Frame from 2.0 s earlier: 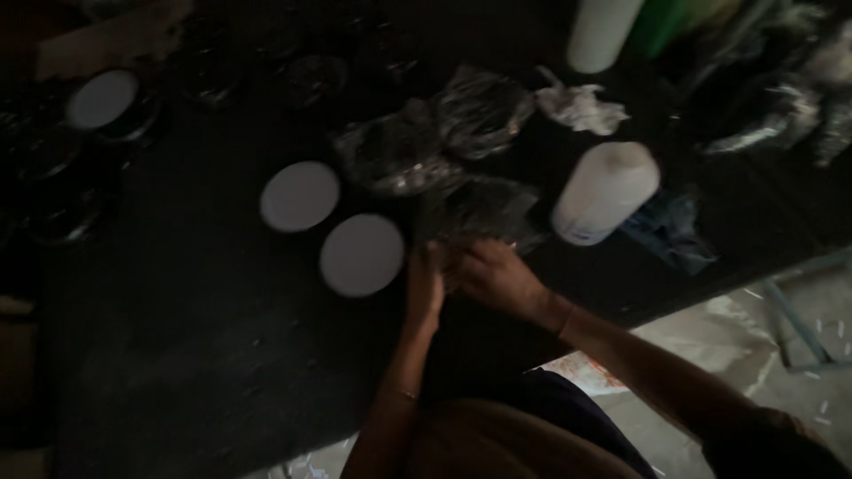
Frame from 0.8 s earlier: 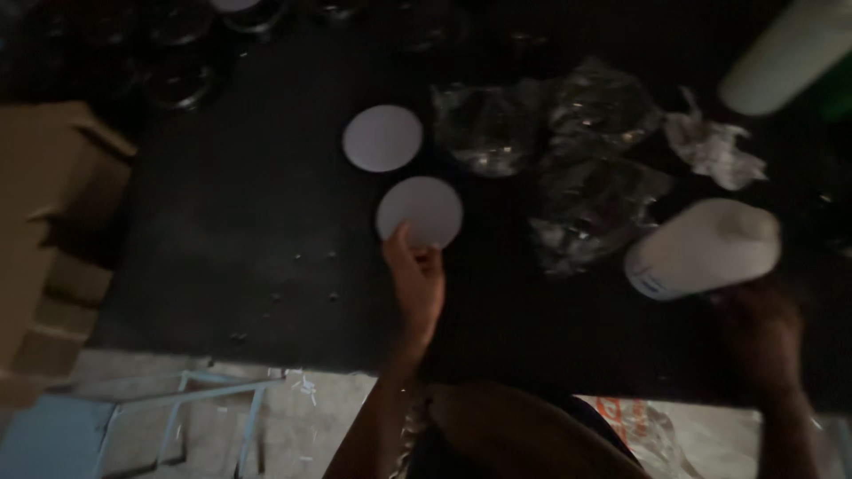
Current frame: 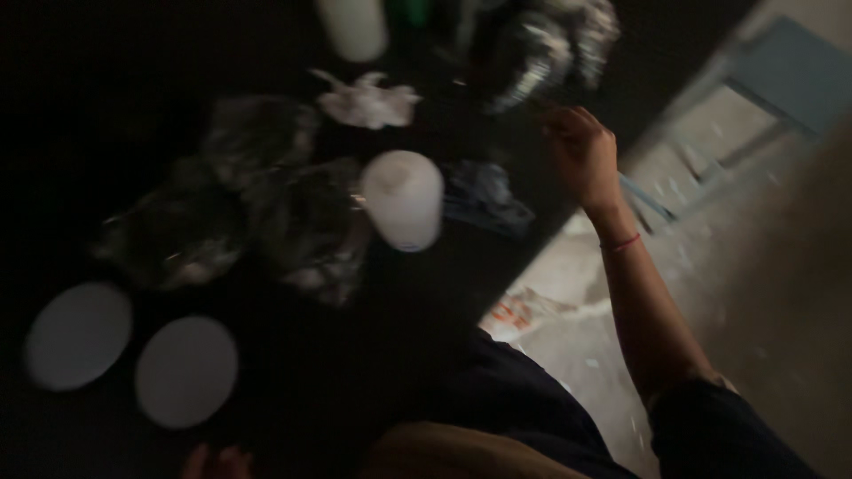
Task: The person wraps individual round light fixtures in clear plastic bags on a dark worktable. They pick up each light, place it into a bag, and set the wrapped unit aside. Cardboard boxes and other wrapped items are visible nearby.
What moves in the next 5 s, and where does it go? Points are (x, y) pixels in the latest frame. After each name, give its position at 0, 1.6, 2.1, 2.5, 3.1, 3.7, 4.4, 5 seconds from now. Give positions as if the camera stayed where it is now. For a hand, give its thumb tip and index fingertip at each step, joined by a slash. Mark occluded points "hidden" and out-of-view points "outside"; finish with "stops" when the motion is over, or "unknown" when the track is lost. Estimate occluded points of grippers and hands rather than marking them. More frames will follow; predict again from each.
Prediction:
bunch of clear plastic bags: hidden hidden hidden (652, 219) (733, 218) (528, 18) (423, 51) (466, 67)
right hand: (552, 130)/(544, 115) (540, 244)/(544, 245) (532, 272)/(534, 246) (711, 214)/(711, 207) (784, 211)/(817, 193) outside (493, 59)/(483, 45) (460, 39)/(438, 24)

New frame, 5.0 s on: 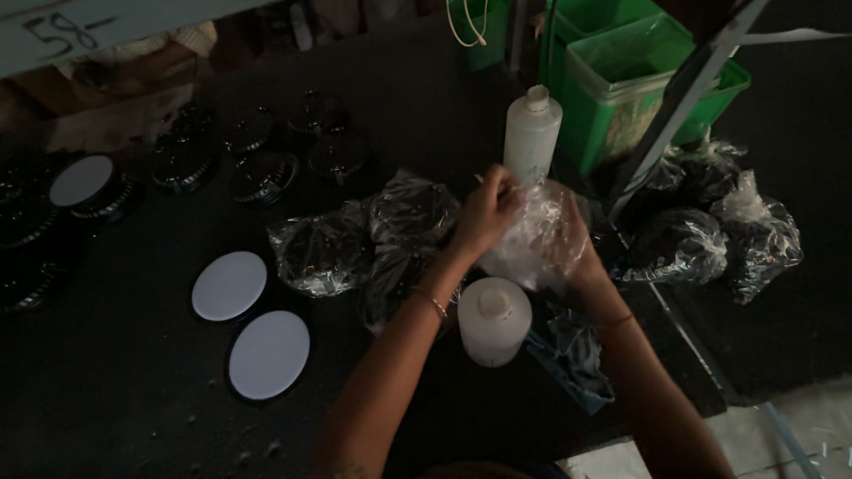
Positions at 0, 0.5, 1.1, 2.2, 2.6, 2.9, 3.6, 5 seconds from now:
round light with white face and black back: (269, 355) (269, 355) (269, 355) (348, 308) (336, 348) (321, 355) (299, 372) (284, 381)
clear plastic bag: hidden (371, 222) (229, 392) (172, 422) (177, 418) (177, 419) (179, 411) (269, 374)
bunch of clear plastic bags: (543, 237) (566, 219) (523, 262) stops
left hand: (523, 189)/(511, 181) (287, 196)/(287, 202) (169, 391)/(142, 395) (232, 389)/(210, 372) (243, 380)/(232, 371) (237, 384)/(233, 378) (238, 380)/(243, 376) (290, 442)/(252, 387)
right hand: (547, 211)/(538, 188) (575, 195)/(593, 168) (282, 404)/(257, 316) (376, 286)/(375, 277) (373, 360)/(365, 349) (356, 352)/(354, 338) (330, 379)/(323, 364) (326, 392)/(315, 381)

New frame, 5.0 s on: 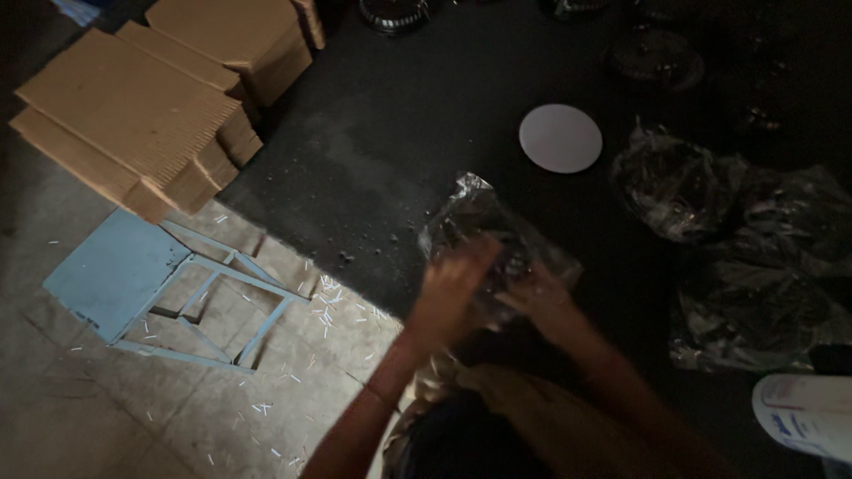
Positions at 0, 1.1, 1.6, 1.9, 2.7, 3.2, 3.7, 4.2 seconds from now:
round light with white face and black back: (493, 259) (518, 335) (530, 347) (532, 354) (558, 366) (547, 362) (537, 370) (564, 304)
clear plastic bag: (495, 246) (525, 286) (532, 320) (539, 327) (568, 354) (552, 352) (539, 360) (568, 302)
left hand: (501, 329)/(503, 255) (481, 245)/(502, 253) (496, 258)/(518, 272) (502, 272)/(512, 277) (578, 327)/(571, 316) (515, 314)/(545, 311) (517, 318)/(516, 307) (522, 291)/(508, 266)
right hand: (510, 297)/(506, 279) (560, 292)/(546, 284) (549, 306)/(531, 292) (553, 323)/(532, 307) (554, 320)/(538, 304) (556, 313)/(552, 317) (537, 338)/(523, 320) (587, 267)/(584, 253)

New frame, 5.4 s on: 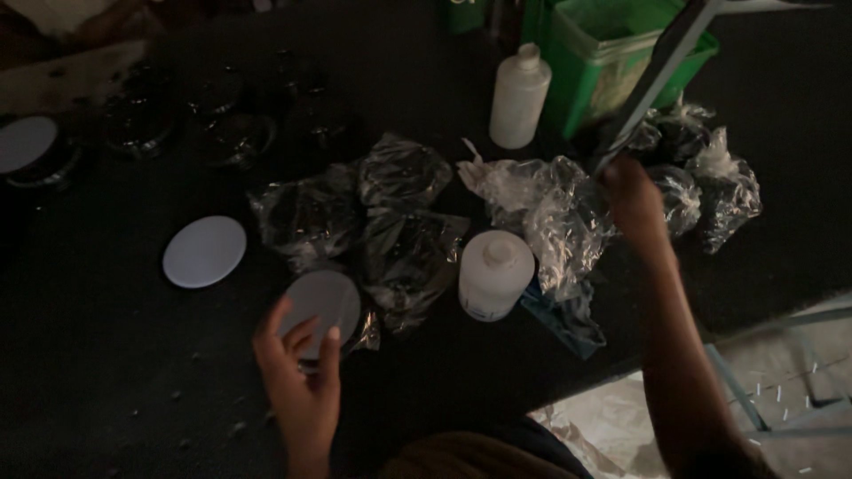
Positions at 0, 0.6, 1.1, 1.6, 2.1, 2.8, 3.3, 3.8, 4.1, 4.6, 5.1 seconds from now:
round light with white face and black back: (204, 251) (204, 251) (204, 251) (204, 251) (204, 251) (204, 251) (204, 251) (204, 251) (188, 242) (235, 224) (284, 331)
clear plastic bag: (570, 226) (661, 98) (317, 300) (255, 370) (249, 347) (220, 366) (160, 390) (151, 403) (113, 412) (117, 416) (135, 417)
left hand: (332, 328)/(289, 300) (355, 347)/(308, 300) (192, 336)/(212, 332) (169, 371)/(171, 370) (202, 398)/(206, 399) (139, 418)/(137, 424) (97, 458)/(106, 478) (42, 474)/outside (137, 394)/(104, 410) (212, 373)/(168, 355) (215, 368)/(192, 354)
right hand: (608, 172)/(607, 163) (708, 144)/(698, 142) (378, 219)/(368, 229) (302, 393)/(251, 331) (282, 369)/(259, 306) (259, 383)/(254, 355) (167, 420)/(111, 393) (231, 354)/(222, 331) (234, 277)/(214, 253) (281, 184)/(280, 182) (337, 316)/(326, 295)

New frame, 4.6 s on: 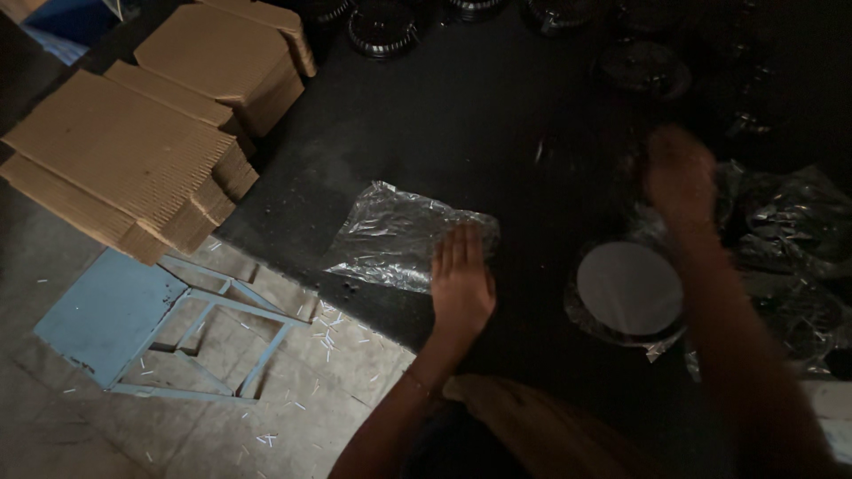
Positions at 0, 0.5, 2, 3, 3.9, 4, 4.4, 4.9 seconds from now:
round light with white face and black back: (590, 157) (532, 271) (482, 256) (498, 287) (526, 364) (532, 364) (539, 371) (523, 368)
clear plastic bag: (406, 239) (409, 248) (470, 246) (515, 250) (533, 330) (538, 334) (549, 356) (526, 352)
left hand: (481, 265)/(467, 225) (483, 263)/(473, 236) (544, 284)/(541, 282) (467, 255)/(478, 251) (506, 290)/(509, 276) (518, 291)/(521, 279) (554, 324)/(548, 303) (520, 316)/(527, 318)
right hand: (652, 147)/(647, 144) (568, 292)/(571, 266) (534, 287)/(529, 280) (601, 262)/(589, 255) (536, 323)/(514, 303) (534, 325)/(515, 308) (534, 331)/(523, 316) (534, 318)/(524, 317)

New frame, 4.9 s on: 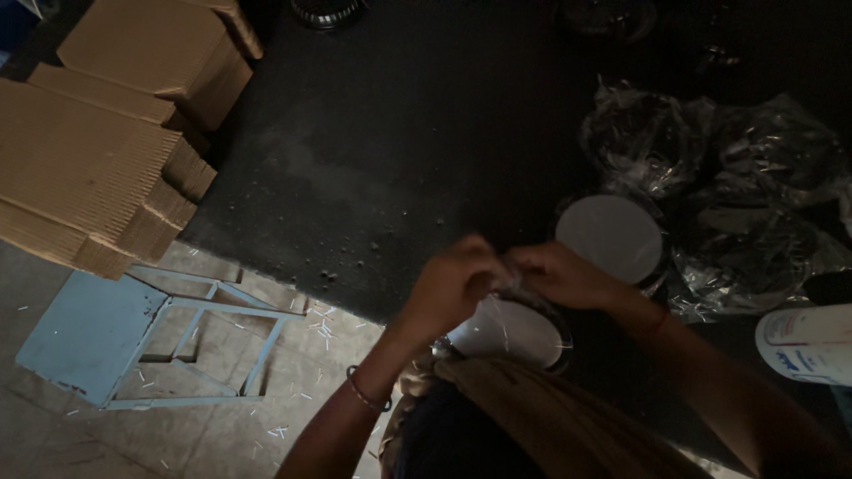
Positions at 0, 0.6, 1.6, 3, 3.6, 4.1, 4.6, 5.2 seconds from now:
round light with white face and black back: (506, 330) (502, 333) (498, 340) (591, 250) stops
clear plastic bag: (510, 314) (502, 319) (495, 330) (591, 248) stops
round black light fixture: (607, 15) (607, 15) (607, 15) (607, 15) (607, 15) (607, 15) (589, 24) (427, 145)
left hand: (497, 279)/(505, 280) (484, 294)/(484, 280) (463, 279)/(473, 276) (575, 242)/(548, 214) (523, 257)/(522, 225) (586, 62)/(555, 67) (576, 10)/(547, 9) (451, 129)/(428, 116)
right hand: (513, 279)/(504, 279) (508, 285)/(502, 290) (506, 331)/(494, 294) outside unknown

